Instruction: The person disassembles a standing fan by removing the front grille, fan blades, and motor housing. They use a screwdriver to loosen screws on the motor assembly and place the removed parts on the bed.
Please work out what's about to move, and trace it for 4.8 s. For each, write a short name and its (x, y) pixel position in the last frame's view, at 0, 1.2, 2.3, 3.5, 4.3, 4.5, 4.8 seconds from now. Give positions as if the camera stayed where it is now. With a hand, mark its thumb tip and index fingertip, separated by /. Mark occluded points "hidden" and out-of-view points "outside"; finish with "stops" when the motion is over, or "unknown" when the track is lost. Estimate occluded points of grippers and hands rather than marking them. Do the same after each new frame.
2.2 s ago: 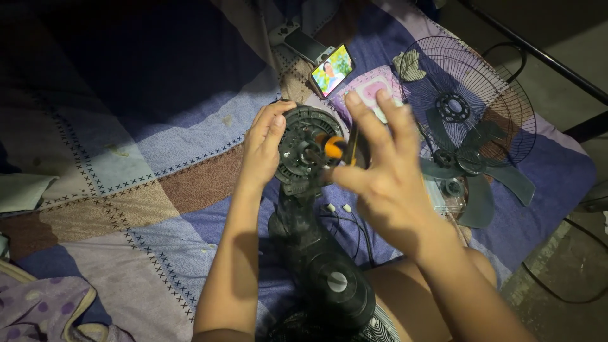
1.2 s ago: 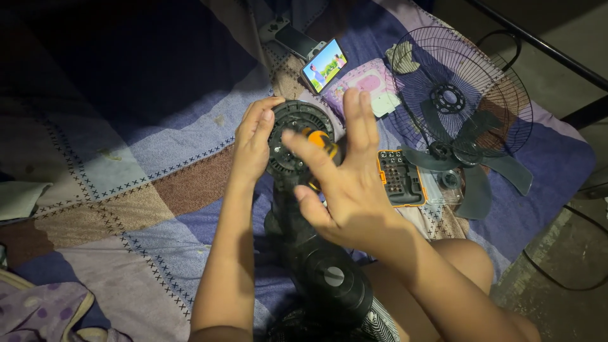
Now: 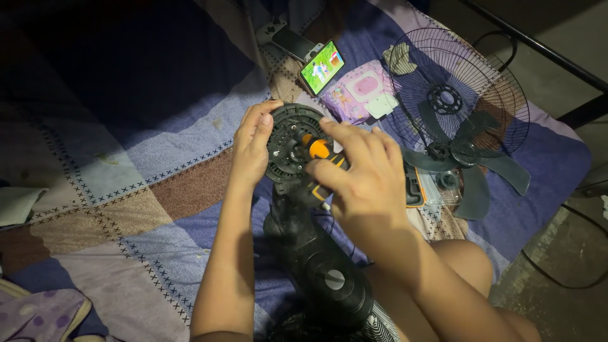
orange and black T-handle screwdriver: (321, 152) (311, 145) (328, 161) (319, 198) (300, 191) (297, 192) (298, 183)
left hand: (268, 114)/(279, 107) (268, 118)/(278, 109) (266, 118)/(275, 110) (255, 99)/(271, 113) (253, 99)/(277, 112) (253, 99)/(277, 111) (248, 100)/(273, 109)
right hand: (333, 185)/(316, 169) (344, 180)/(307, 153) (348, 177)/(337, 157) (329, 218)/(342, 205) (311, 217)/(309, 188) (308, 219)/(305, 191) (304, 208)/(313, 169)

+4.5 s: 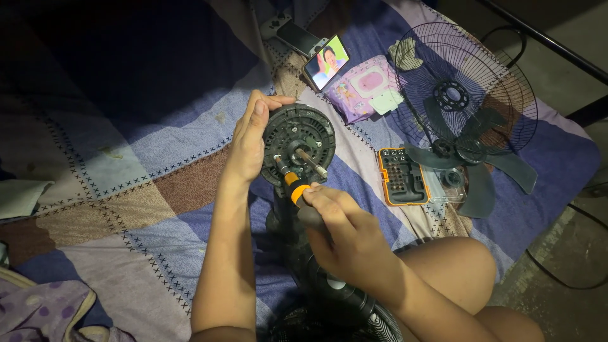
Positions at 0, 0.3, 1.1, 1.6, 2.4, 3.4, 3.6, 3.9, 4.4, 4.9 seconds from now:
orange and black T-handle screwdriver: (301, 194) (302, 184) (301, 174) (299, 187) (304, 192) (319, 190) (339, 206) (351, 201) (338, 209) (335, 205)
left hand: (257, 99)/(281, 111) (252, 100)/(277, 109) (253, 103)/(276, 111) (255, 104)/(275, 112) (255, 106)/(275, 112) (254, 109)/(273, 113) (255, 108)/(274, 114) (255, 109)/(273, 114) stops
right hand: (312, 221)/(310, 193) (308, 209)/(318, 170) (305, 226)/(282, 173) (307, 226)/(290, 197) (312, 211)/(303, 208) (322, 214)/(320, 214) (351, 226)/(349, 223) (357, 217)/(367, 212) (338, 222)/(348, 213) (319, 245)/(322, 242)

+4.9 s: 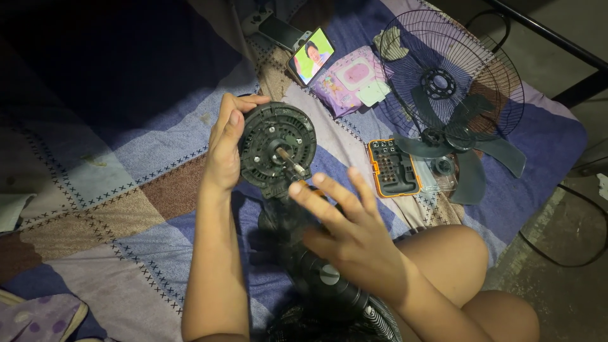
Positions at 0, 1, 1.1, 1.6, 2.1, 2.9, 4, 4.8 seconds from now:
black fan body with motor: (282, 206) (279, 207) (279, 208) (283, 210) (285, 206) (271, 153) (297, 209) (295, 197)
orange and black T-handle screwdriver: (320, 200) (313, 193) (305, 193) (327, 196) (381, 194) hidden (362, 186) (362, 186)
left hand: (233, 111)/(253, 113) (232, 109)/(251, 114) (233, 110)/(252, 114) (230, 114)/(248, 116) (235, 121)/(255, 114) (235, 115)/(271, 102) (293, 118)/(300, 117) (295, 168)/(260, 150)
right hand: (307, 240)/(309, 238) (335, 223)/(309, 188) (330, 224)/(310, 191) (341, 233)/(313, 207) (380, 221)/(375, 209) (272, 136)/(256, 108) (312, 137)/(333, 134) (323, 146)/(332, 133)

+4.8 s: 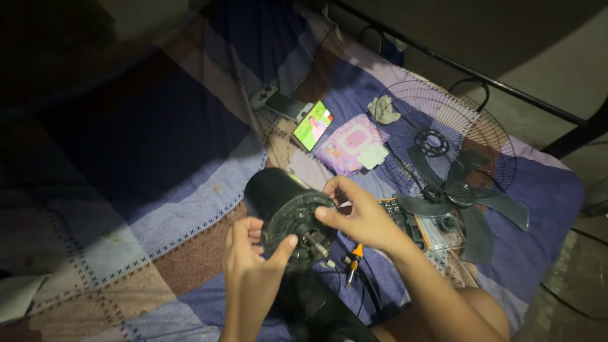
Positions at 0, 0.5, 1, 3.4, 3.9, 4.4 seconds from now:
black fan body with motor: (296, 266) (297, 263) (266, 226) (271, 212) (266, 221) (281, 205)
left hand: (295, 238)/(263, 223) (282, 237)/(251, 221) (233, 189)/(225, 189) unknown
right hand: (318, 216)/(325, 203) (320, 218)/(313, 194) (316, 276)/(302, 265) (359, 238)/(327, 219) (339, 243)/(322, 234) (363, 245)/(332, 232)

